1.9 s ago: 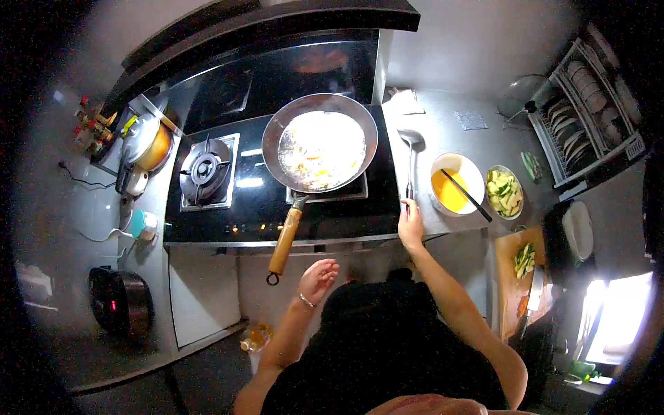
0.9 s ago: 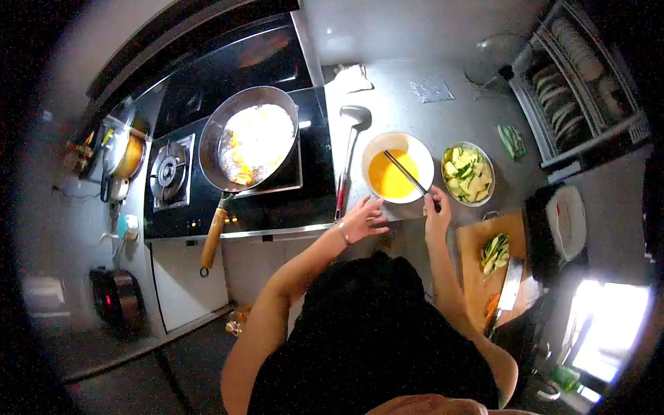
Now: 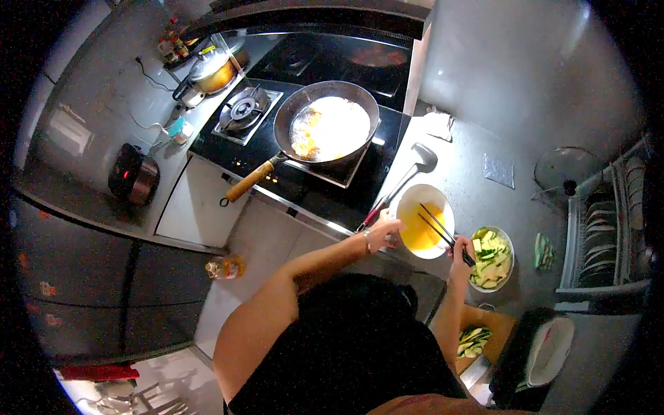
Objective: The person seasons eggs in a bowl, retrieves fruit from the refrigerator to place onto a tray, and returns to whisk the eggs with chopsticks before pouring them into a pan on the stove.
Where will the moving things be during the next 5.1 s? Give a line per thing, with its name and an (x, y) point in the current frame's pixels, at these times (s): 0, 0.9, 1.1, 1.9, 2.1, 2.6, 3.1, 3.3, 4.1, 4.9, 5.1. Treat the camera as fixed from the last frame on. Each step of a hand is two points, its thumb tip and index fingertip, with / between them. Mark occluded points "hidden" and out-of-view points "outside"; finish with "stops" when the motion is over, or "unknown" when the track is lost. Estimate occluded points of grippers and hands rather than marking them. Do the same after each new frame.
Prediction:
white ceramic bowl: (424, 221) (366, 221) (363, 221) (370, 225) (372, 224) (368, 222) (369, 219) (372, 220) (372, 218) (376, 220) (376, 220)
pair of black chopsticks: (446, 234) (408, 259) (417, 252) (411, 267) (412, 270) (418, 261) (421, 252) (422, 252) (420, 260) stops
left hand: (402, 229)/(393, 212) (340, 224)/(342, 209) (339, 225)/(339, 207) (344, 226)/(343, 206) (347, 225)/(343, 207) (346, 224)/(342, 205) (347, 221)/(344, 202) (347, 227)/(345, 203) (342, 221)/(345, 202) (345, 220)/(352, 205) (345, 220)/(352, 204)
right hand: (458, 241)/(454, 240) (415, 261)/(413, 260) (421, 257)/(419, 260) (426, 261)/(421, 264) (419, 263)/(420, 267) (424, 255)/(421, 259) (422, 258)/(422, 260) (426, 257)/(426, 260) (424, 256)/(423, 259) (428, 250)/(427, 254) (429, 252)/(429, 256)

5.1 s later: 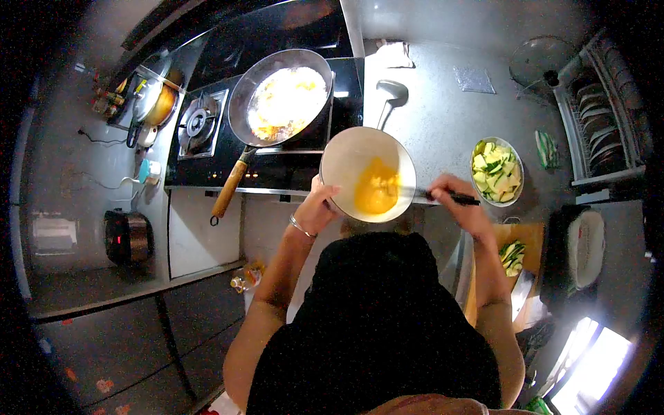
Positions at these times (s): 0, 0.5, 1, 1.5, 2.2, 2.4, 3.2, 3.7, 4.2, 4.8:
white ceramic bowl: (368, 174) (369, 172) (373, 174) (368, 176) (369, 175) (364, 173) (251, 123) (227, 108) (259, 86) (223, 100)
pair of black chopsticks: (434, 195) (427, 200) (416, 181) (407, 196) (418, 200) (425, 202) (337, 119) (295, 94) (329, 92) (325, 85)
left hand: (336, 187)/(338, 167) (338, 186)/(340, 167) (337, 187)/(348, 173) (334, 191)/(341, 172) (332, 189)/(339, 172) (332, 185)/(335, 164) (215, 137)/(232, 123) (201, 112)/(213, 106) (233, 81)/(242, 84) (203, 97)/(210, 95)
right hand: (437, 188)/(438, 191) (438, 192)/(438, 194) (425, 182)/(423, 187) (418, 188)/(420, 189) (425, 197)/(425, 198) (433, 193)/(435, 195) (348, 113)/(348, 119) (327, 75)/(316, 86) (370, 82)/(355, 90) (363, 70)/(350, 80)

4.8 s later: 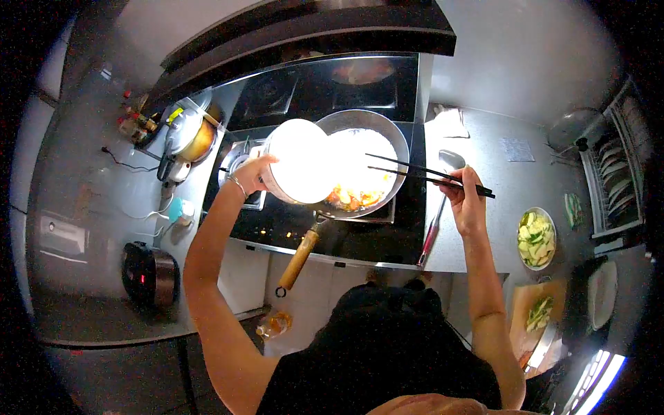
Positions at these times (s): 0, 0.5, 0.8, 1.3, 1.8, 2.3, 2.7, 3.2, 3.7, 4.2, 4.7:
white ceramic bowl: (297, 162) (337, 141) (312, 137) (329, 153) (296, 166) (291, 114) (291, 151) (358, 132) (357, 120) (361, 144) (331, 154)
pair of black chopsticks: (431, 176) (456, 182) (451, 182) (458, 188) (449, 183) (467, 186) (461, 190) (474, 198) (398, 152) (407, 156) (503, 206)
left hand: (277, 156)/(279, 152) (317, 134)/(314, 131) (294, 132)/(293, 130) (313, 146)/(310, 142) (279, 157)/(275, 150) (281, 108)/(263, 98) (281, 143)/(268, 129) (355, 135)/(350, 111) (348, 150)/(345, 104) (344, 167)/(349, 122) (324, 145)/(320, 130)
right hand: (471, 169)/(455, 175) (495, 182)/(480, 186) (492, 182)/(475, 185) (500, 189)/(483, 192) (492, 183)/(475, 188) (507, 190)/(492, 192) (506, 192)/(489, 195) (513, 199)/(496, 204) (400, 137)/(407, 146) (405, 145)/(412, 151) (500, 206)/(500, 207)

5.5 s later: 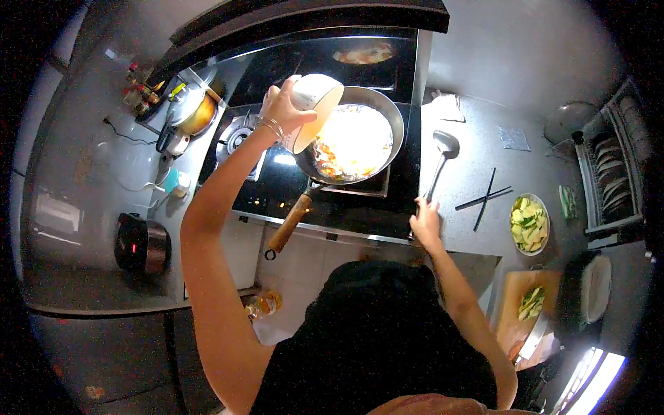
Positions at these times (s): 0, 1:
white ceramic bowl: (313, 111) (295, 118)
metal ladle with red handle: (434, 182) (389, 147)
left hand: (312, 115)/(298, 77) (284, 103)/(272, 94)
right hand: (418, 214)/(422, 200) (399, 151)/(393, 153)

